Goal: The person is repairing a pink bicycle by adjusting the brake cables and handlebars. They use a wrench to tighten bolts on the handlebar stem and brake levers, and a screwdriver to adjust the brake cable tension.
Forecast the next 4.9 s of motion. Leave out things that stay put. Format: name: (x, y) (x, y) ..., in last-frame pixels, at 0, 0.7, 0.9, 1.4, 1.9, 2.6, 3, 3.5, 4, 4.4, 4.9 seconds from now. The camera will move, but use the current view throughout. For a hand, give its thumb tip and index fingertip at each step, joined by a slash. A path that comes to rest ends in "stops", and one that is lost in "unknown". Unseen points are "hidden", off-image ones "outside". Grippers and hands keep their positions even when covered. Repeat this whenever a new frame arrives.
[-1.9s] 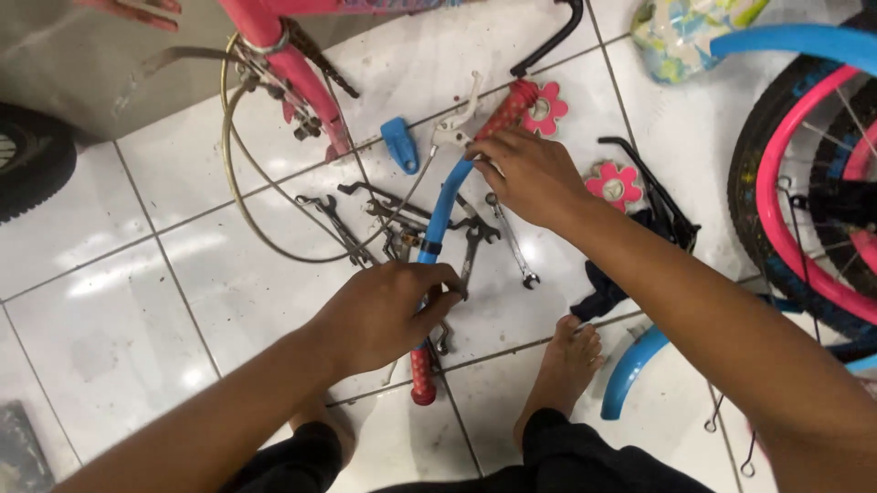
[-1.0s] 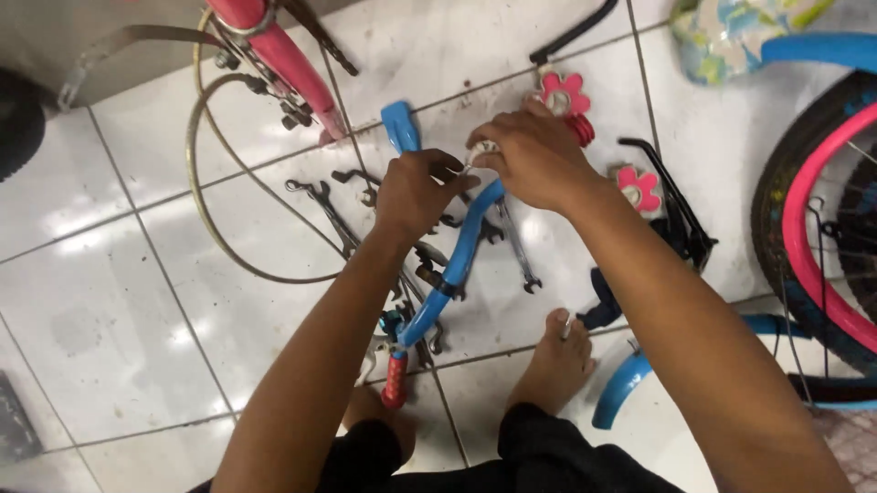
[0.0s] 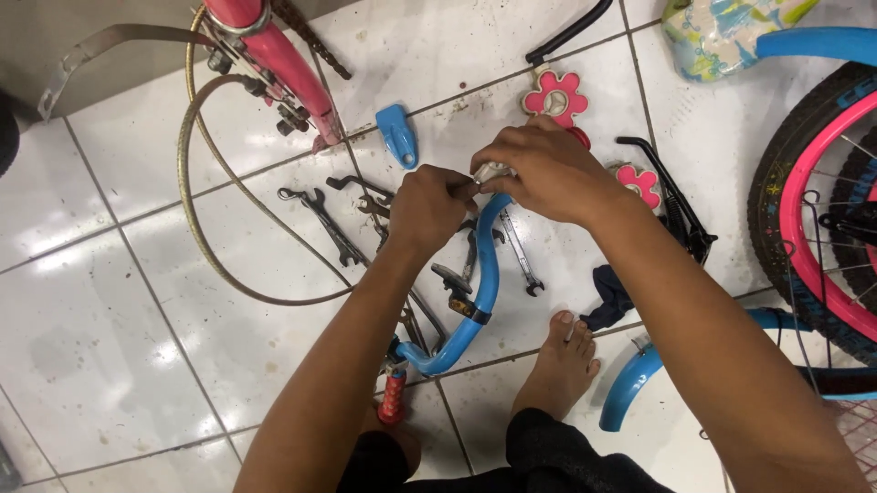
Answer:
blue handlebar with red grips and brake levers: (486, 294) (495, 291) (491, 292) (492, 291) (487, 288) (487, 287) (516, 305) (507, 408) (477, 461) (473, 426) (465, 428)
metallic brake cable: (219, 268) (226, 259) (221, 262) (213, 254) (220, 249) (221, 252) (207, 268) (74, 349) outside outside outside
left hand: (467, 191)/(471, 187) (470, 199)/(467, 192) (470, 197)/(468, 198) (480, 193)/(481, 189) (473, 193)/(472, 186) (471, 188)/(471, 184) (492, 197)/(491, 193) (473, 302)/(478, 255) (441, 331)/(447, 295) (439, 324)/(430, 285) (453, 302)/(441, 276)
right hand: (483, 186)/(476, 166) (490, 181)/(490, 168) (492, 182)/(490, 168) (495, 176)/(490, 170) (494, 174)/(485, 170) (494, 172)/(483, 162) (503, 199)/(509, 149) (493, 263)/(504, 228) (475, 318)/(466, 263) (500, 298)/(453, 251) (486, 302)/(474, 251)

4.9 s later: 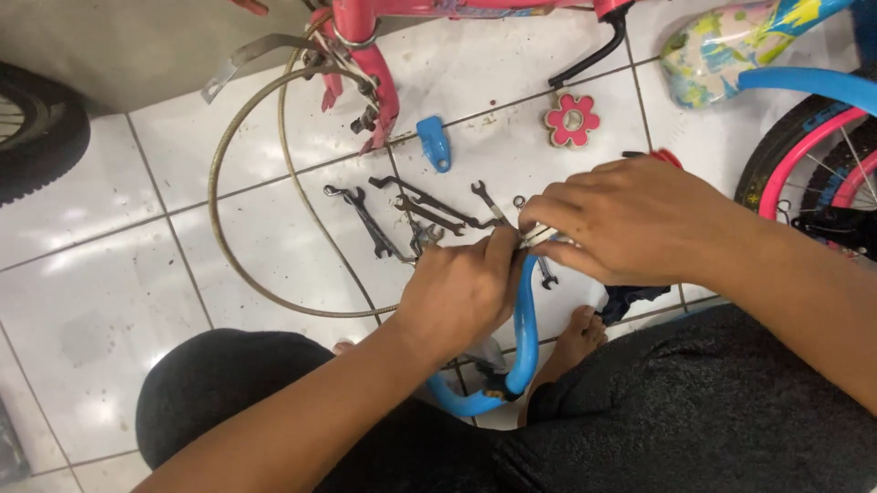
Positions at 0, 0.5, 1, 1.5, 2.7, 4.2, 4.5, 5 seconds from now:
blue handlebar with red grips and brake levers: (526, 359) (534, 355) (535, 350) (535, 350) (538, 349) (544, 350) stops
metallic brake cable: (230, 263) (233, 257) (244, 253) (244, 250) (250, 253) (264, 261) stops
left hand: (521, 254)/(511, 236) (522, 247)/(516, 253) (541, 241)/(523, 233) (539, 244)/(519, 272) (540, 231)/(547, 236) (550, 245)/(545, 238) (549, 254)/(536, 245) (548, 249)/(542, 252)
right hand: (545, 258)/(534, 219) (546, 258)/(554, 218) (559, 242)/(545, 215) (566, 235)/(539, 220) (568, 230)/(541, 201) (572, 238)/(546, 211) (576, 240)/(553, 234) (588, 233)/(554, 236)

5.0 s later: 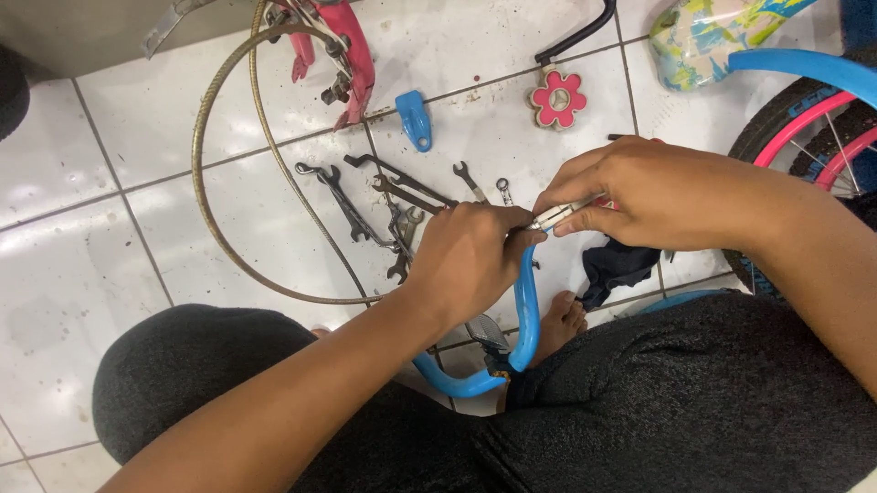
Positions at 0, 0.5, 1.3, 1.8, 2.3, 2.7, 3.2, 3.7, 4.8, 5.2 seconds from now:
metallic brake cable: (219, 244) (223, 240) (231, 247) (224, 248) (223, 247) (225, 247) (239, 249) (240, 251) (228, 248) (237, 245)
left hand: (532, 232)/(526, 235) (529, 225)/(539, 245) (535, 233)/(538, 236) (530, 233)/(520, 232) (526, 233)/(517, 239) (544, 237)/(542, 228) (537, 234)/(528, 233) (548, 232)/(542, 228) (530, 221)/(538, 227) (552, 235)/(549, 222)
right hand: (574, 214)/(538, 218) (563, 224)/(540, 222) (557, 228)/(537, 232) (556, 231)/(534, 221) (557, 226)/(534, 219) (566, 225)/(540, 223) stops

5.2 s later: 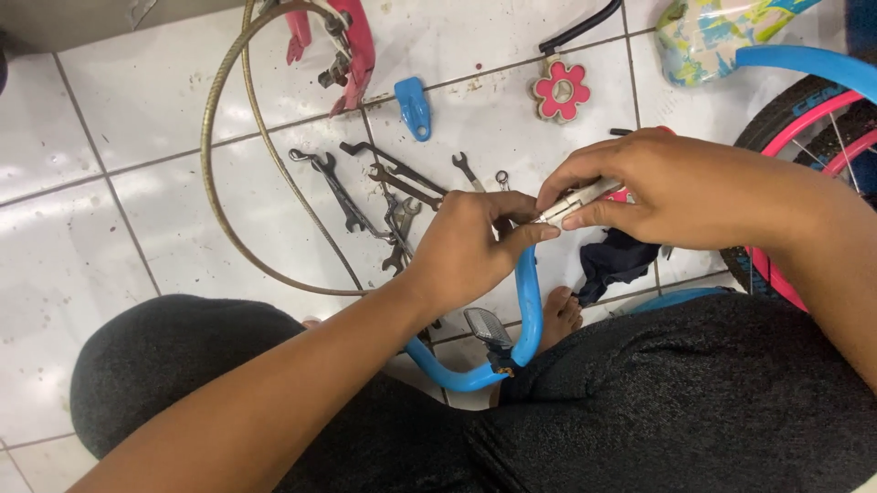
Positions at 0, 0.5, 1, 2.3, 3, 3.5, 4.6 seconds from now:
blue handlebar with red grips and brake levers: (530, 333) (535, 335) (534, 314) (541, 319) (540, 315) (544, 303) (541, 294)
metallic brake cable: (226, 233) (207, 232) (206, 215) (256, 231) (259, 252) (262, 261) (257, 232)
left hand: (556, 229)/(552, 215) (549, 248)/(545, 246) (537, 210)/(535, 202) (549, 236)/(548, 232) (549, 232)/(545, 227) (536, 234)/(548, 227) (549, 209)/(553, 207)
right hand: (571, 216)/(541, 211) (575, 223)/(542, 217) (561, 219)/(539, 188) (579, 244)/(565, 219) (576, 234)/(560, 210) (584, 210)/(568, 198) (572, 211)/(565, 191)

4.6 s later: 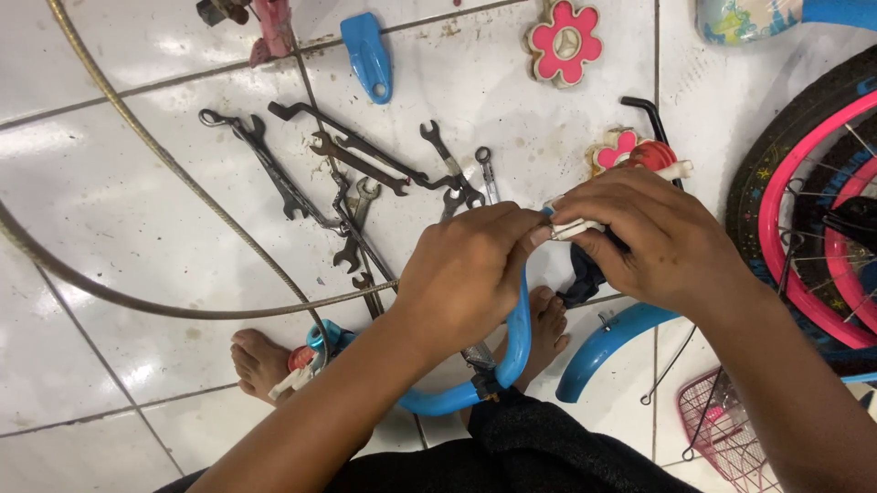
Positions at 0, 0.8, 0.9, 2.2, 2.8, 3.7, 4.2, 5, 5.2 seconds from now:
blue handlebar with red grips and brake levers: (518, 349) (518, 349) (516, 349) (517, 347) (517, 346) (514, 338) stops
left hand: (537, 234)/(542, 225) (535, 236)/(532, 253) (533, 239)/(543, 238) (534, 240)/(530, 233) (538, 233)/(541, 232) (538, 220)/(523, 251) (531, 225)/(529, 220) (522, 208)/(496, 247) (521, 208)/(499, 249)
right hand: (568, 233)/(560, 208) (557, 241)/(555, 217) (552, 240)/(552, 216) (569, 234)/(553, 210) (568, 233)/(551, 208) (563, 217)/(535, 178) (562, 213)/(539, 186) (544, 225)/(539, 191) (541, 217)/(541, 186)

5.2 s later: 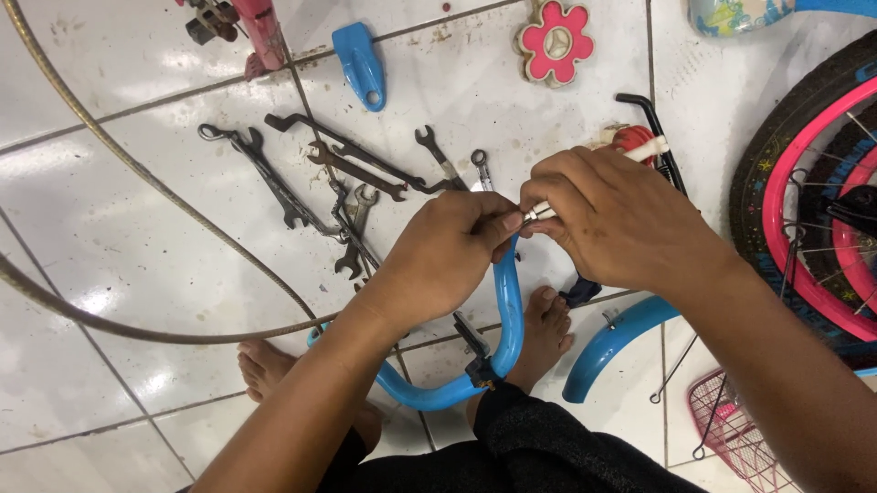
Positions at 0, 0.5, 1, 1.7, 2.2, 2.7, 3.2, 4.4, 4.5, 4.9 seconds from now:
metallic brake cable: (75, 315) (95, 325) (89, 327) (75, 320) (68, 319) (71, 316) (69, 326) (75, 323) (80, 331) (79, 324)
left hand: (514, 214)/(493, 257) (516, 197)/(530, 208) (516, 214)/(521, 200) (520, 217)/(514, 201) (526, 219)/(520, 196) (519, 215)/(514, 212) (517, 223)/(503, 213) (500, 224)/(504, 214) (513, 234)/(508, 218) (494, 238)/(507, 215)
right hand: (536, 222)/(534, 191) (537, 190)/(531, 170) (539, 196)/(532, 175) (540, 199)/(532, 177) (545, 201)/(534, 177) (548, 199)/(537, 179) (548, 200)/(537, 180) (537, 216)/(529, 196) stops

